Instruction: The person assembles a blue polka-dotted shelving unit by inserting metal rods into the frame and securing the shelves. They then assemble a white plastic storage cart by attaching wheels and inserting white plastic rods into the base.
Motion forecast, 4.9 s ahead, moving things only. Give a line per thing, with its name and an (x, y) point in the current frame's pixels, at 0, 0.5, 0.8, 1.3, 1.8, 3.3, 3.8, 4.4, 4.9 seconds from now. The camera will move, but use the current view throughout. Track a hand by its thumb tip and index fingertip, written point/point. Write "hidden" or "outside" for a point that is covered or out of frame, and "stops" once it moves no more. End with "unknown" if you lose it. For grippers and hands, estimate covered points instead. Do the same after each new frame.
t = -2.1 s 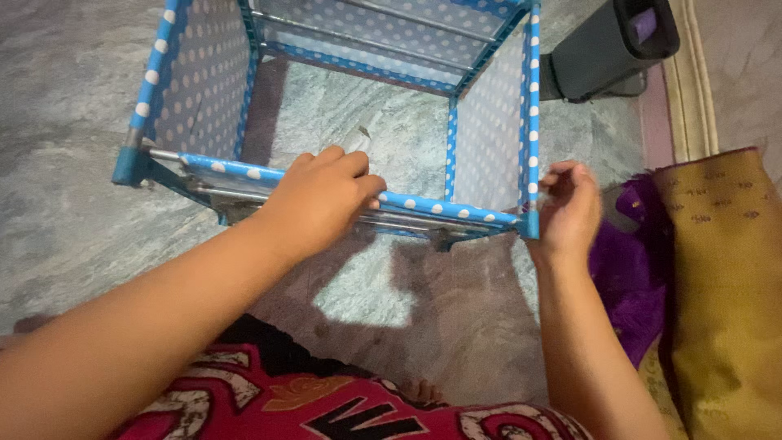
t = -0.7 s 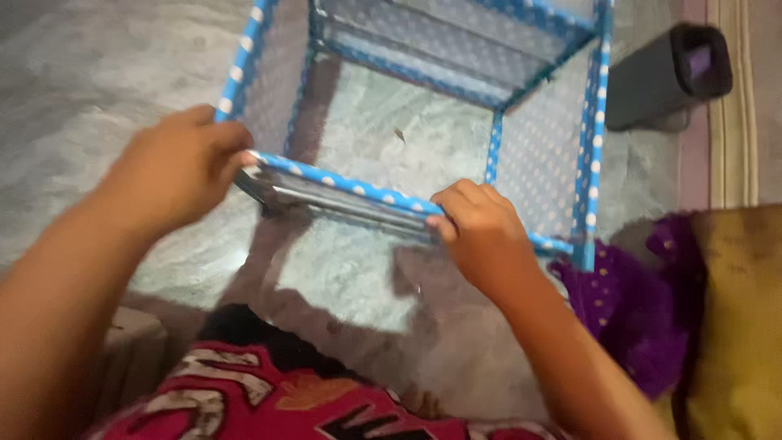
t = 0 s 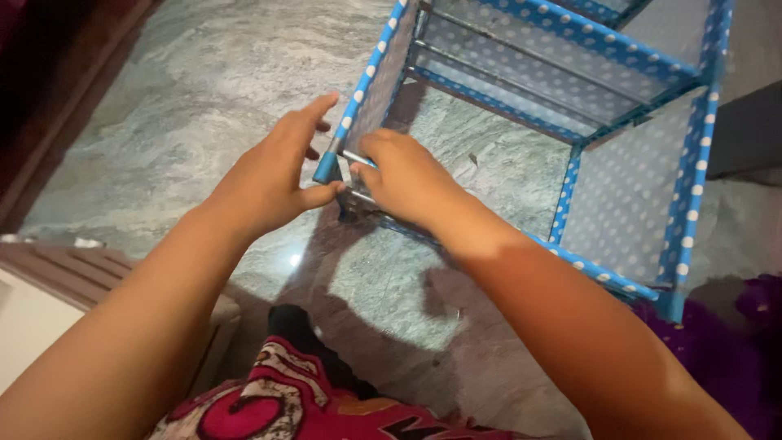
blue polka-dotted shelving unit: (525, 128) (522, 132) (525, 137) (520, 137) (514, 141) (517, 146) (530, 151) (517, 142) (531, 141)
left hand: (337, 194)/(337, 111) (323, 177)/(330, 109) (321, 168)/(324, 112) (322, 171)/(331, 109) (325, 179)/(337, 117) (344, 184)/(354, 126) (323, 164)/(342, 125) (319, 80)/(351, 90) (329, 87)/(347, 82)
right hand: (356, 168)/(361, 156) (345, 168)/(338, 156) (347, 167)/(345, 157) (352, 172)/(345, 160) (350, 177)/(349, 166) (370, 184)/(357, 171) (437, 161)/(438, 132) (710, 229)/(677, 243) (721, 241)/(676, 230)

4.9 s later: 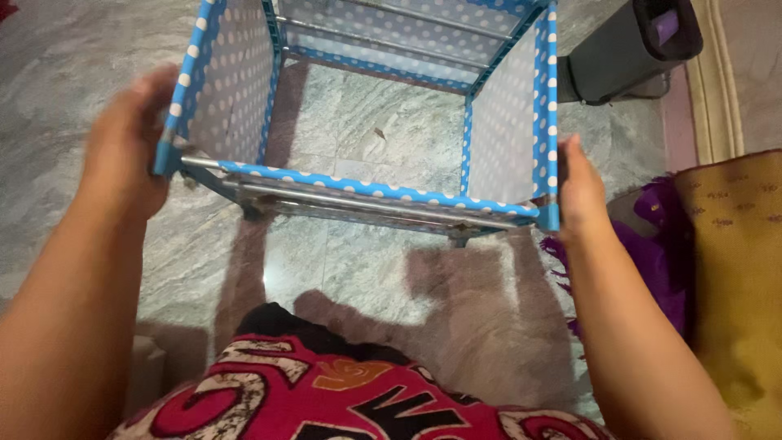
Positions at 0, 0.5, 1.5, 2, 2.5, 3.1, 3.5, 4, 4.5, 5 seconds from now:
blue polka-dotted shelving unit: (373, 92) (377, 88) (369, 99) (367, 100) (362, 99) (363, 103) (366, 102) (352, 113) (365, 113) (374, 98)
left hand: (135, 85)/(163, 76) (475, 265)/(476, 262) (481, 223)/(508, 202) (470, 224)/(498, 203) (467, 223)/(495, 203) (464, 222)/(492, 205) (430, 257)/(461, 244) outside (106, 102)/(168, 91) (162, 159)/(195, 162)
right hand: (573, 141)/(539, 142) (506, 240)/(511, 224) (503, 228)/(506, 214) (503, 223)/(511, 208) (500, 221)/(509, 204) (499, 218)/(505, 207) (527, 219)/(531, 205) (673, 178)/(617, 160) (605, 157)/(538, 145) (552, 186)/(520, 167)

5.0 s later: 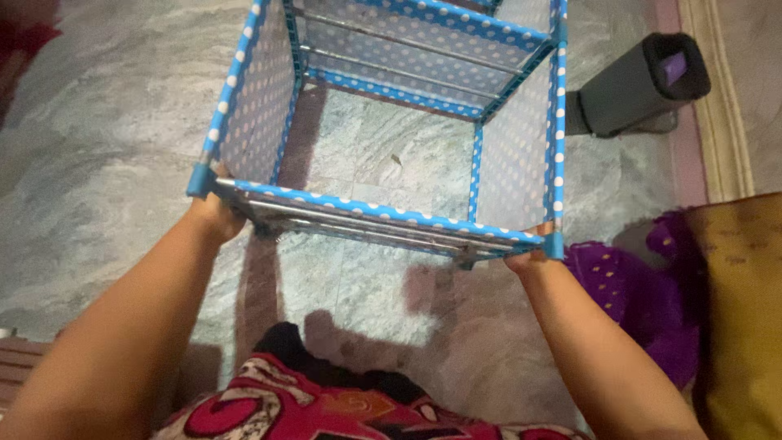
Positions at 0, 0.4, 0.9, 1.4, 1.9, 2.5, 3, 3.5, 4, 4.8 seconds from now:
blue polka-dotted shelving unit: (391, 104) (388, 75) (409, 33) outside outside outside outside outside outside hidden
left hand: (189, 153)/(218, 158) (140, 59)/(194, 71) (217, 66)/(208, 68) (174, 55)/(167, 42) (206, 63)/(188, 39) (223, 100)/(194, 66) (216, 77)/(225, 79) (258, 110)/(217, 77) (216, 35)/outside outside
right hand: (556, 190)/(526, 173) (607, 147)/(577, 152) (537, 133)/(547, 137) (564, 124)/(570, 123) (551, 111)/(557, 111) (513, 123)/(530, 125) (497, 132)/(520, 127) (484, 132)/(492, 129) (504, 86)/(556, 57) outside

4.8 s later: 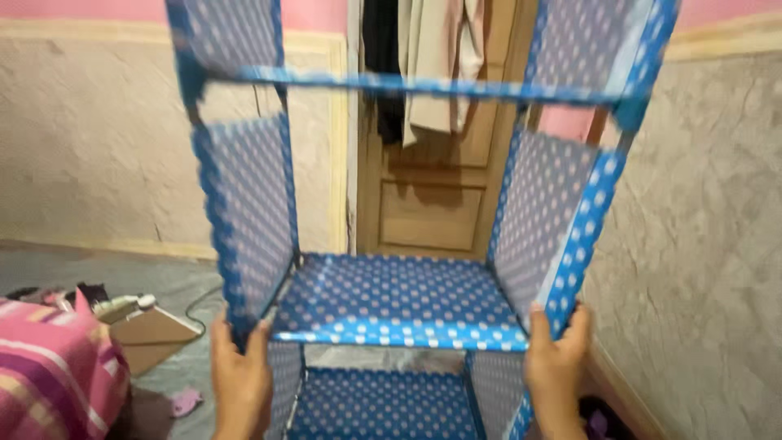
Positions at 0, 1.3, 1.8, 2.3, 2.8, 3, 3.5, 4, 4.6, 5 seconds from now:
blue polka-dotted shelving unit: (401, 232) (381, 180) (374, 188) outside stops
left hand: (261, 322)/(241, 306) (266, 269)/(247, 245) (270, 263)/(250, 232) (289, 293)/(256, 257) (333, 392)/(288, 328) outside/(281, 431) outside outside unknown
right hand: (537, 308)/(556, 305) (488, 254)/(492, 255) (480, 241)/(485, 244) (451, 263)/(483, 244) (406, 386)/(430, 334) outside/(409, 428) outside outside unknown

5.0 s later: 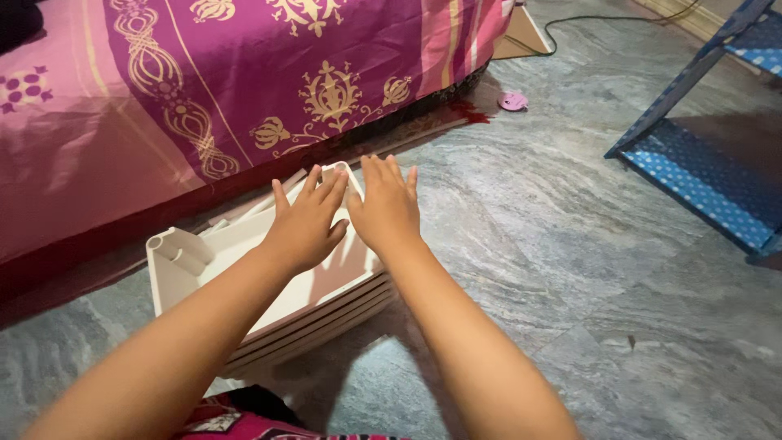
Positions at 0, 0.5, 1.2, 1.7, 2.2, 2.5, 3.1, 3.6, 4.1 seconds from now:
white plastic tray: (275, 269) (275, 269) (274, 260) (279, 232) (319, 191) (335, 177) (366, 178) (354, 162) (292, 214)
stack of white plastic trays: (305, 320) (305, 320) (297, 293) (276, 276) (293, 247) (307, 229) (308, 211) (264, 185) (143, 291)
left hand: (344, 224)/(341, 170) (323, 234)/(325, 187) (262, 244)/(262, 247) (294, 221)/(293, 238) (336, 210)/(339, 231) (351, 217)/(353, 234) (379, 219)/(373, 207) (381, 208)/(389, 203) (312, 269)/(326, 260)
right hand: (355, 193)/(367, 157) (330, 218)/(331, 193) (223, 318)/(243, 280) (285, 286)/(282, 264) (348, 260)/(339, 243) (380, 253)/(369, 245) (389, 274)/(397, 254) (388, 260)/(400, 237) (350, 280)/(371, 256)

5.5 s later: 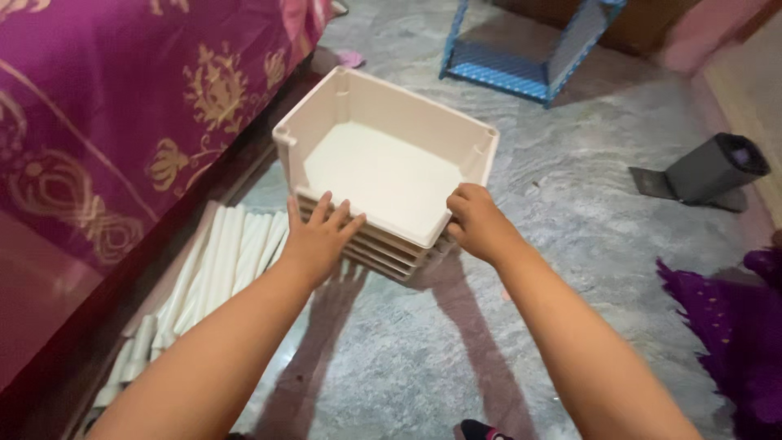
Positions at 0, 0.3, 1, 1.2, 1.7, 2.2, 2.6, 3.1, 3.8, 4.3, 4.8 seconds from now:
white plastic tray: (385, 159) (372, 158) (370, 149) (372, 126) (411, 187) (370, 291) (366, 351) (369, 343) (369, 322) (367, 327) (391, 275)
stack of white plastic trays: (373, 232) (355, 237) (355, 237) (355, 237) (355, 237) (355, 237) (355, 237) (389, 175) (371, 164) stops
left hand: (328, 243)/(363, 213) (310, 215)/(314, 214) (300, 202)/(306, 197) (294, 167)/(304, 168) (309, 140)/(295, 144) (311, 206)/(301, 210) (323, 262)/(317, 273) (328, 266)/(316, 286) (338, 256)/(329, 260) (330, 258)/(322, 253) (325, 296)/(337, 262)
right hand: (450, 224)/(450, 212) (445, 229)/(445, 211) (460, 206)/(455, 199) (492, 183)/(480, 162) (578, 186)/(564, 168) (474, 220)/(466, 218) (442, 264)/(421, 251) (437, 228)/(431, 209) (387, 296)/(395, 259) (335, 439)/(306, 387) (372, 335)/(332, 323)

